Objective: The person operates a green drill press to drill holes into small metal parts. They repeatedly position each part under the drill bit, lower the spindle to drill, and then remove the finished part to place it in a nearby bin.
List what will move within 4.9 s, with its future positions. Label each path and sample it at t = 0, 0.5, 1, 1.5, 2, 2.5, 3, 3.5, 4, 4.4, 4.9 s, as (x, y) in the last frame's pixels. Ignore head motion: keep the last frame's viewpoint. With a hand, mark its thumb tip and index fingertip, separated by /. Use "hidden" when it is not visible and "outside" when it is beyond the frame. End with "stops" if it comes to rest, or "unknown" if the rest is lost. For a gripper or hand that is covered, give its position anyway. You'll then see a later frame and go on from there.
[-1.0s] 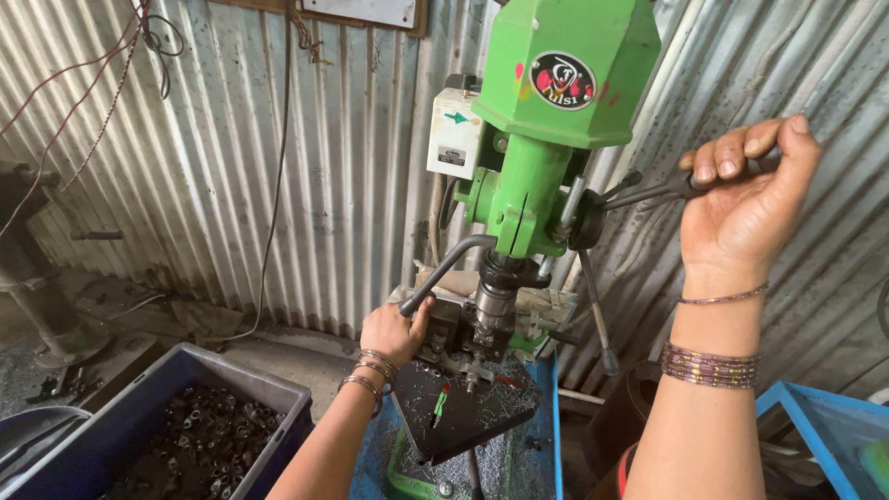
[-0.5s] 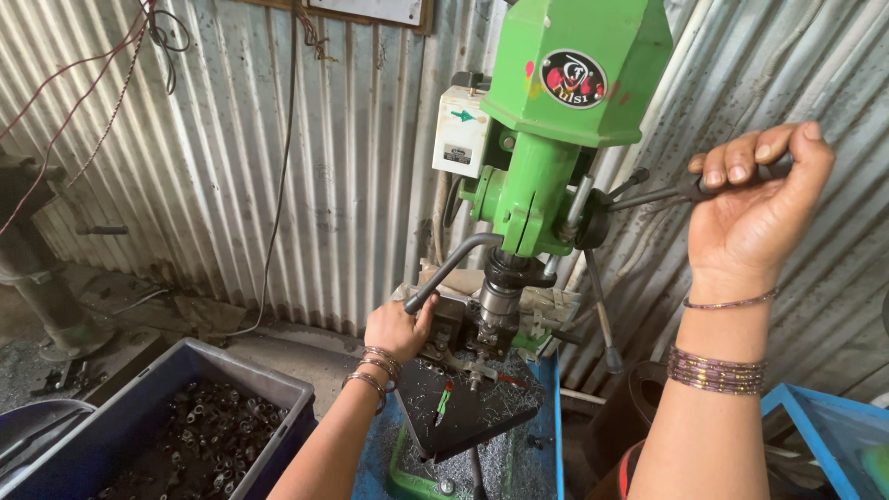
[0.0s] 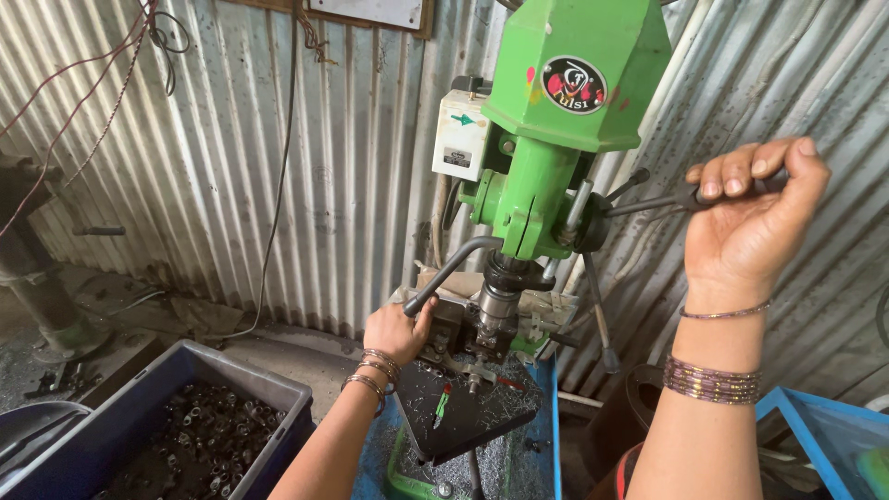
black-gripped drill press feed lever: (690, 199) (686, 207) (687, 160) (688, 162) (690, 162) (688, 160) (687, 160) (689, 160) (689, 160) (688, 159) (691, 170)
metal swing clamp of the drilling jig: (468, 371) (471, 375) (418, 365) (418, 365) (418, 365) (418, 365) (418, 365) (418, 365) (418, 365) (457, 377) (471, 367)
small dark metal part: hidden hidden hidden hidden hidden (528, 403) (466, 363) (467, 366) hidden hidden hidden
left hand: (435, 301)/(412, 325) (432, 319)/(410, 327) (472, 357)/(490, 348) (589, 455)/(597, 434) (465, 398)/(440, 361) (528, 411)/(529, 394) (469, 355)/(462, 343) (471, 354)/(455, 345) (480, 363)/(500, 364) (434, 312)/(409, 289) (449, 310)/(437, 293)
right hand: (806, 152)/(759, 193) (795, 165)/(753, 202) (788, 75)/(756, 116) (791, 74)/(758, 116) (796, 75)/(760, 116) (796, 76)/(758, 115) (798, 76)/(759, 116) (795, 83)/(758, 115) (796, 79)/(758, 113) (797, 78)/(759, 114) (803, 99)/(764, 142)

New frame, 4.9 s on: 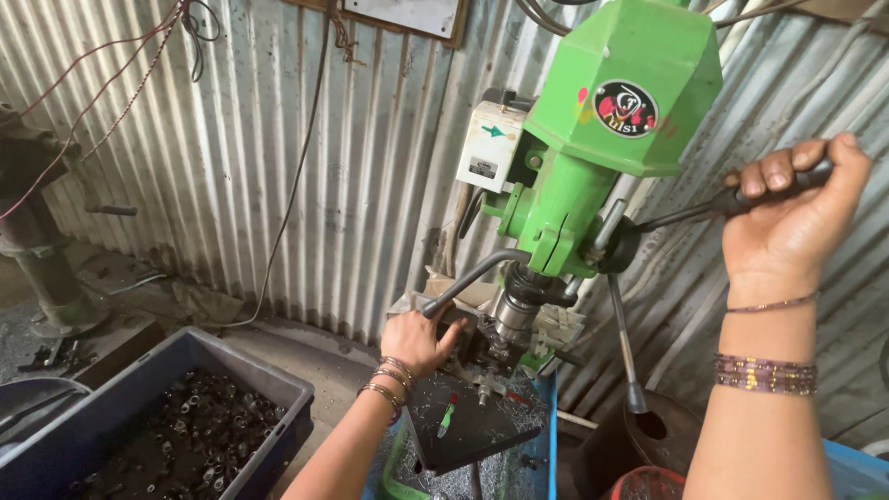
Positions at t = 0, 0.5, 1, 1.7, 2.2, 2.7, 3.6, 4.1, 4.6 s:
black-gripped drill press feed lever: (724, 204) (727, 208) (723, 210) (718, 212) (719, 213) (718, 213) (716, 220) (717, 234) (716, 193)
metal swing clamp of the drilling jig: (478, 381) (481, 381) (480, 376) (482, 372) (483, 372) (484, 371) (484, 372) (483, 373) (440, 353)
left hand: (462, 321)/(450, 302) (459, 320)/(447, 306) (461, 316)/(449, 309) (462, 313)/(455, 301) (463, 311)/(454, 301) (463, 310)/(455, 300) (462, 311)/(455, 303) (462, 310)/(453, 303) (449, 345)/(423, 322)
right hand: (847, 145)/(801, 184) (821, 175)/(798, 196) (813, 183)/(790, 204) (832, 174)/(788, 207) (829, 176)/(788, 210) (827, 183)/(785, 214) (829, 201)/(786, 224) (828, 224)/(779, 255) (827, 128)/(790, 166)

